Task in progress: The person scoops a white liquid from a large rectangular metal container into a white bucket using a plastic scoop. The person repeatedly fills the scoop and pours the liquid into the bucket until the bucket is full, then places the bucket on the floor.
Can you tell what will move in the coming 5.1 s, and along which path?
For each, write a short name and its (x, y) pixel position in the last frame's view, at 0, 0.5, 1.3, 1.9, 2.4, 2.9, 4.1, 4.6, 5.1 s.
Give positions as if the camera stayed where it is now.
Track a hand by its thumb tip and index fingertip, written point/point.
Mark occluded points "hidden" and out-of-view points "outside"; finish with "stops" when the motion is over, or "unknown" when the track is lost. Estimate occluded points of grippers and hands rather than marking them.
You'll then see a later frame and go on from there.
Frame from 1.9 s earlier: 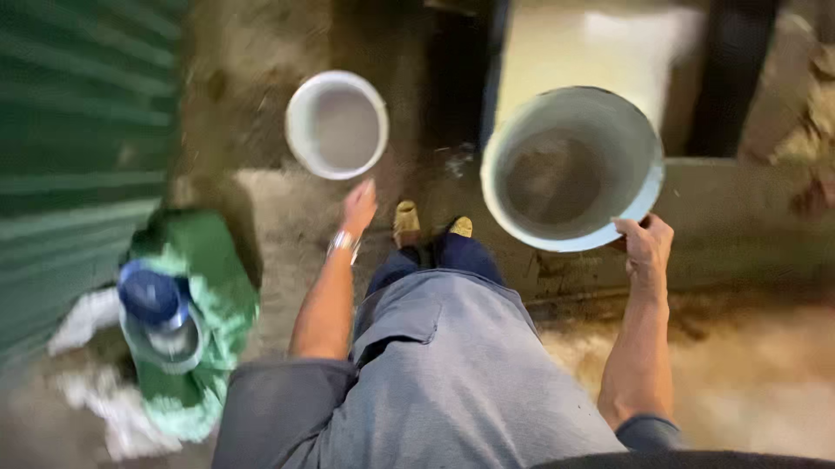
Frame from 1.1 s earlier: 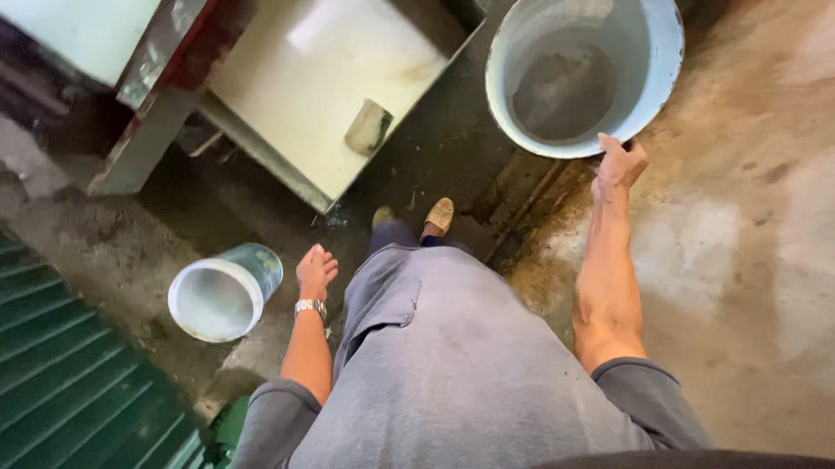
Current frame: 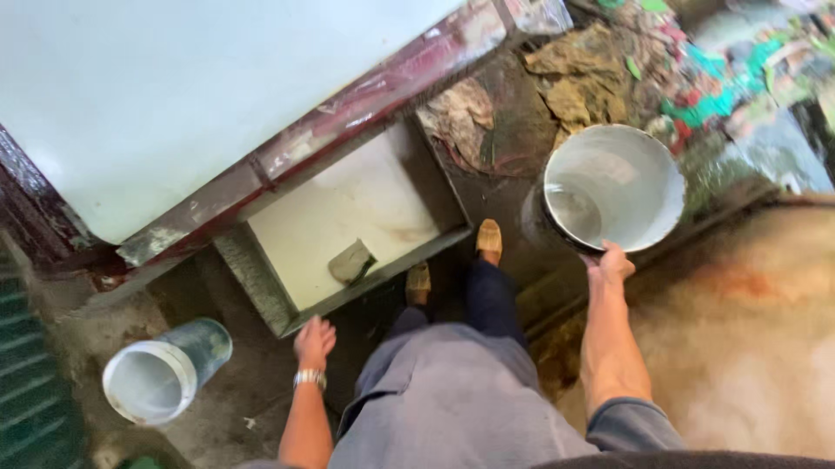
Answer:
dark bucket with pale blue-grey interior: (607, 191) (560, 19) (532, 44) stops
white plastic bucket with blue-green label: (164, 374) (164, 374) (164, 374) (164, 374) (164, 374) (164, 374) (215, 403) (219, 390) (235, 369)
translucent plastic scoop with handle: (351, 262) (351, 262) (351, 262) (351, 262) (351, 262) (351, 262) (405, 247) (399, 251) (398, 254)
left hand: (317, 312)/(320, 312) (391, 383)/(391, 385) (427, 355)/(415, 356) (421, 383)/(403, 381) (371, 417)/(352, 416) (323, 412)/(310, 412) (222, 371)/(224, 377) (242, 366)/(234, 368) (277, 336)/(271, 344)
right hand: (606, 232)/(606, 233) (561, 85)/(566, 82) (538, 88)/(537, 99) (434, 255)/(437, 251) (410, 283)/(410, 279) (392, 285)/(396, 281) (391, 276)/(397, 269) (382, 278)/(393, 270) (379, 277)/(391, 269)

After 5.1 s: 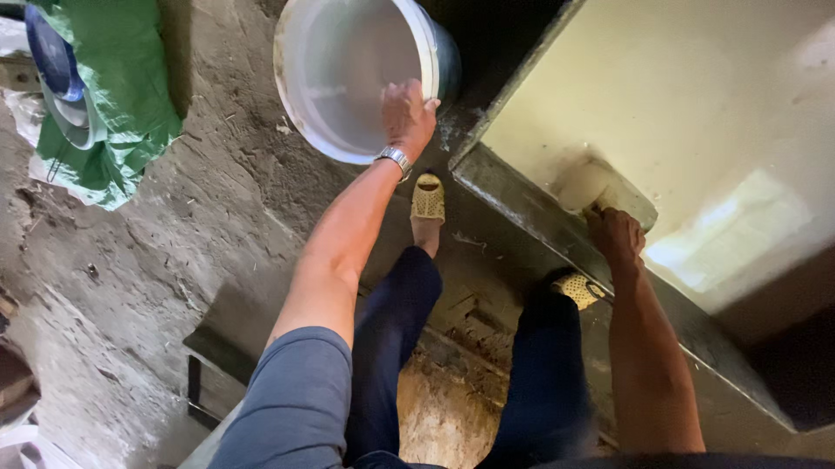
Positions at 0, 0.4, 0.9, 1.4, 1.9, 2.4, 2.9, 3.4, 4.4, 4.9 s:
white plastic bucket with blue-green label: (363, 73) (388, 78) (397, 80) (387, 119) stops
translucent plastic scoop with handle: (607, 195) (608, 201) (622, 202) (669, 216) (609, 176) (564, 172) (526, 144) (527, 134) (658, 199) (739, 254)
left hand: (436, 101)/(421, 98) (463, 107)/(447, 102) (465, 124)/(441, 89) (409, 345)/(389, 307) (412, 345)/(394, 305) (424, 341)/(411, 303) (444, 341)/(428, 305) (452, 342)/(435, 306) (428, 343)/(414, 309) (418, 352)/(407, 316)
right hand: (586, 211)/(599, 218) (588, 215)/(598, 221) (600, 215)/(609, 224) (628, 220)/(629, 223) (617, 213)/(612, 216) (587, 218)/(591, 211) (546, 145)/(573, 155) (503, 112)/(527, 109) (691, 243)/(691, 254) (701, 261)/(710, 266)

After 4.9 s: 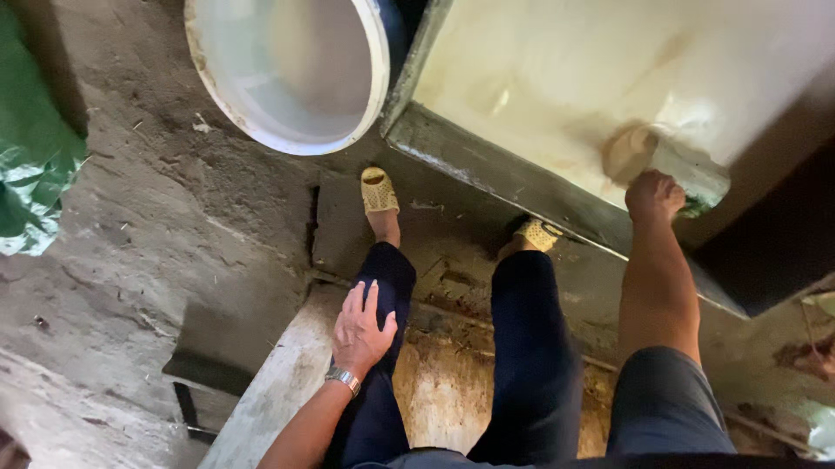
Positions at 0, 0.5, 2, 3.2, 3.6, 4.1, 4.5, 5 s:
translucent plastic scoop with handle: (668, 167) (547, 121) (506, 96) (583, 107) (685, 175) (592, 135) (557, 103) (496, 105)
left hand: (391, 315)/(373, 283) (396, 316)/(377, 286) (440, 306)/(419, 278) (422, 309)/(403, 282) (409, 320)/(392, 290) (413, 319)/(393, 290) (418, 318)/(400, 291) (435, 312)/(416, 287)
right hand: (637, 180)/(645, 183) (553, 153)/(553, 151) (500, 70)/(528, 69) (620, 152)/(627, 150) (660, 183)/(678, 188) (573, 148)/(593, 156) (573, 141)/(563, 146) (537, 137)/(545, 141)

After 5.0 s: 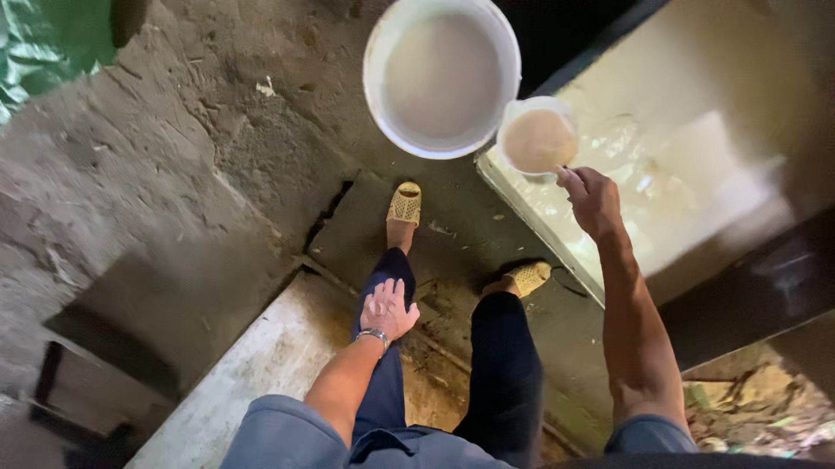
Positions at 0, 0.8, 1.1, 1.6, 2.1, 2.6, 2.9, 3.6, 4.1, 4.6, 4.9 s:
translucent plastic scoop with handle: (538, 138) (538, 152) (531, 143) (524, 141) (608, 229) (597, 229) (548, 186) (548, 166) (542, 167) (543, 168) (530, 159)
left hand: (413, 306)/(397, 280) (428, 308)/(412, 285) (432, 314)/(413, 288) (420, 313)/(403, 288) (401, 312)/(389, 284) (402, 318)/(391, 287) (399, 317)/(387, 288) (418, 318)/(402, 293) (431, 319)/(415, 296) stops
right hand: (565, 172)/(562, 179) (531, 125)/(551, 135) (510, 104)/(524, 103) (516, 108)/(532, 110) (602, 261)/(608, 259) (573, 238)/(579, 251) (552, 206)/(549, 219) (571, 203)/(569, 204) (551, 165)/(574, 177) (534, 131)/(548, 137) (501, 108)/(518, 113)

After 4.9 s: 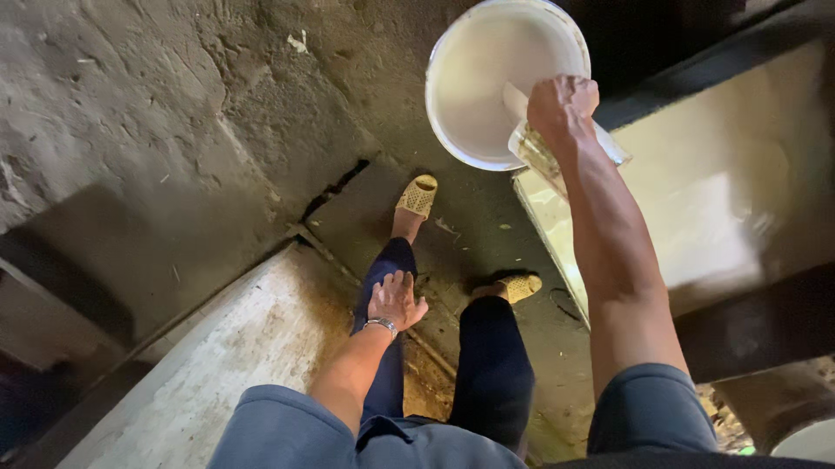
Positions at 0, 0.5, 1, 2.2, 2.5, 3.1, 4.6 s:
translucent plastic scoop with handle: (551, 151) (611, 187) (609, 276) (589, 193) (570, 182) (572, 175) (617, 293)
left hand: (422, 300)/(406, 277) (406, 294)/(392, 268) (402, 299)/(397, 268) (422, 307)/(407, 279) (435, 313)/(417, 286) (439, 312)/(421, 286) (408, 320)/(399, 286)
right hand: (533, 92)/(548, 102) (622, 230)/(612, 232) (595, 280)/(596, 287) (605, 232)/(593, 231) (599, 206)/(594, 210) (577, 144)/(591, 159) (606, 286)/(617, 303)

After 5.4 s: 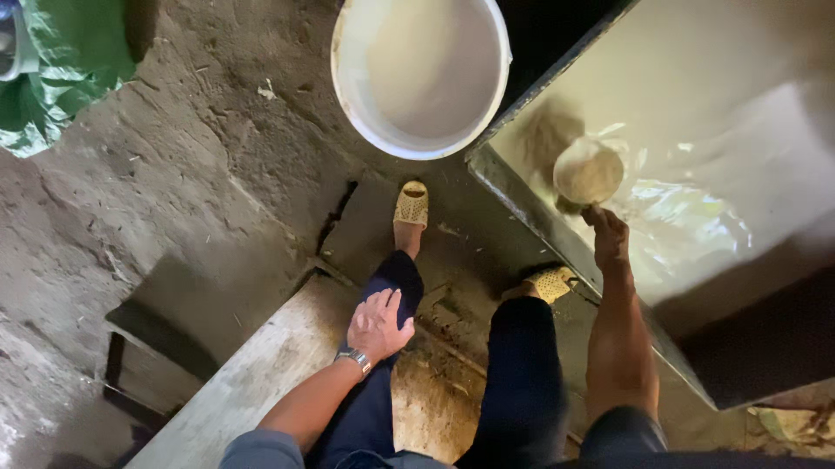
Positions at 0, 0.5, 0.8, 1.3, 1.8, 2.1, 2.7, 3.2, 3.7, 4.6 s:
translucent plastic scoop with handle: (587, 173) (551, 142) (550, 143) (551, 137) (525, 115) (621, 182) (665, 275) (572, 188) (563, 178) (547, 173)
left hand: (408, 320)/(395, 291) (423, 316)/(407, 290) (429, 318)/(413, 292) (434, 322)/(417, 294) (425, 323)/(410, 301) (413, 318)/(398, 291) (402, 329)/(392, 296) (403, 326)/(391, 296) (419, 326)/(404, 299) (439, 326)/(422, 300)
right hand: (597, 203)/(585, 207) (580, 167)/(580, 177) (569, 139)/(568, 140) (536, 87)/(557, 101) (517, 102)/(537, 116) (639, 229)/(633, 231) (635, 270)/(641, 273) (570, 209)/(571, 212) (583, 219)/(573, 219) (543, 150)/(563, 160)

